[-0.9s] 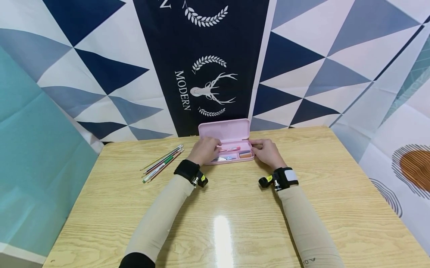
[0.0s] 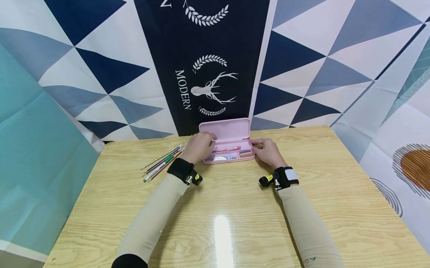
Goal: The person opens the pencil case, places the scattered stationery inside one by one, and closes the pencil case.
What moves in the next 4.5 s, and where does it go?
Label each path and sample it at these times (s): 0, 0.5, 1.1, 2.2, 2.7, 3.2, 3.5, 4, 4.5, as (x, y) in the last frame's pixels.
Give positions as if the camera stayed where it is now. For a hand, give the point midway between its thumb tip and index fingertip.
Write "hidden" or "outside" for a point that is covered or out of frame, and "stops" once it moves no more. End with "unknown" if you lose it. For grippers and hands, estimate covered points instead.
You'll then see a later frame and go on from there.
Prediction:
left hand: (221, 140) (211, 141) (197, 142) (176, 149) (169, 152) (167, 155) (168, 157) stops

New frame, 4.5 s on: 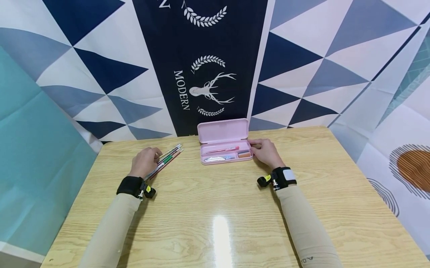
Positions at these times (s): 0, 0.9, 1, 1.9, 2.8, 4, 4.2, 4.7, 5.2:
beige wooden pencil: (163, 155) (160, 149) (160, 149) (171, 148) (184, 147) (205, 144) (208, 144) (217, 141) (221, 142)
left hand: (165, 159) (163, 152) (163, 152) (172, 150) (187, 148) (207, 146) (211, 145) (219, 144) (224, 144)

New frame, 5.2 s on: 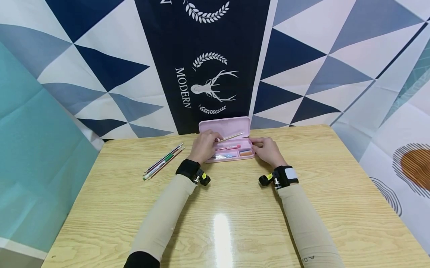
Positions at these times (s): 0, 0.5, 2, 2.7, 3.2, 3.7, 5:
beige wooden pencil: (222, 140) (226, 141) (228, 148) stops
left hand: (225, 143) (228, 144) (230, 148) (230, 148) (227, 145) (224, 142) (200, 144)

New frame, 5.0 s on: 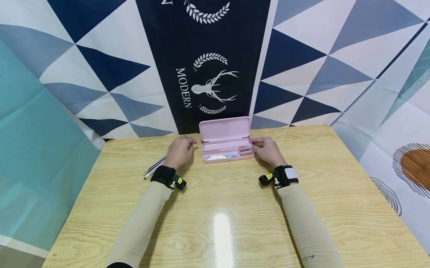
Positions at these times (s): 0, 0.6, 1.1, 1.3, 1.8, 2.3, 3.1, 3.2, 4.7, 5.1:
black and white patterned pencil: (159, 161) (159, 161) (159, 161) (159, 161) (159, 161) (166, 155) (167, 156) (167, 156) (166, 154) (167, 150)
left hand: (201, 144) (189, 146) (181, 149) (178, 150) (175, 153) (174, 153) (174, 155) (174, 155) (172, 154) (172, 149)

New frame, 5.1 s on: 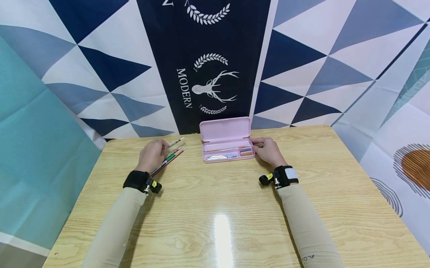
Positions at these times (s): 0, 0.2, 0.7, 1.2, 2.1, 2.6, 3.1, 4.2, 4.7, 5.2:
black and white patterned pencil: (166, 148) (166, 147) (168, 145) (172, 146) (184, 146) (191, 146) (200, 145) (216, 144) (223, 143) (227, 142)
left hand: (173, 149) (173, 148) (174, 145) (178, 146) (191, 147) (198, 146) (207, 145) (222, 144) (228, 144) (233, 143)

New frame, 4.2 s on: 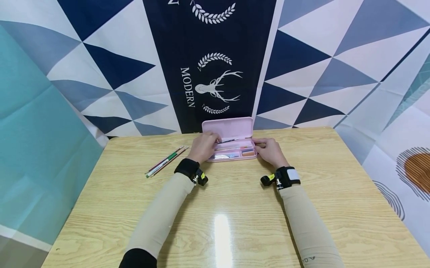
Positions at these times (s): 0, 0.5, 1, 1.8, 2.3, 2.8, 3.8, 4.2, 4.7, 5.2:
black and white patterned pencil: (218, 144) (225, 142) (230, 142) (233, 144) (232, 146) stops
left hand: (225, 144) (230, 143) (235, 143) (238, 144) (238, 146) (237, 146) (236, 146) (237, 143) (234, 142) (229, 140)

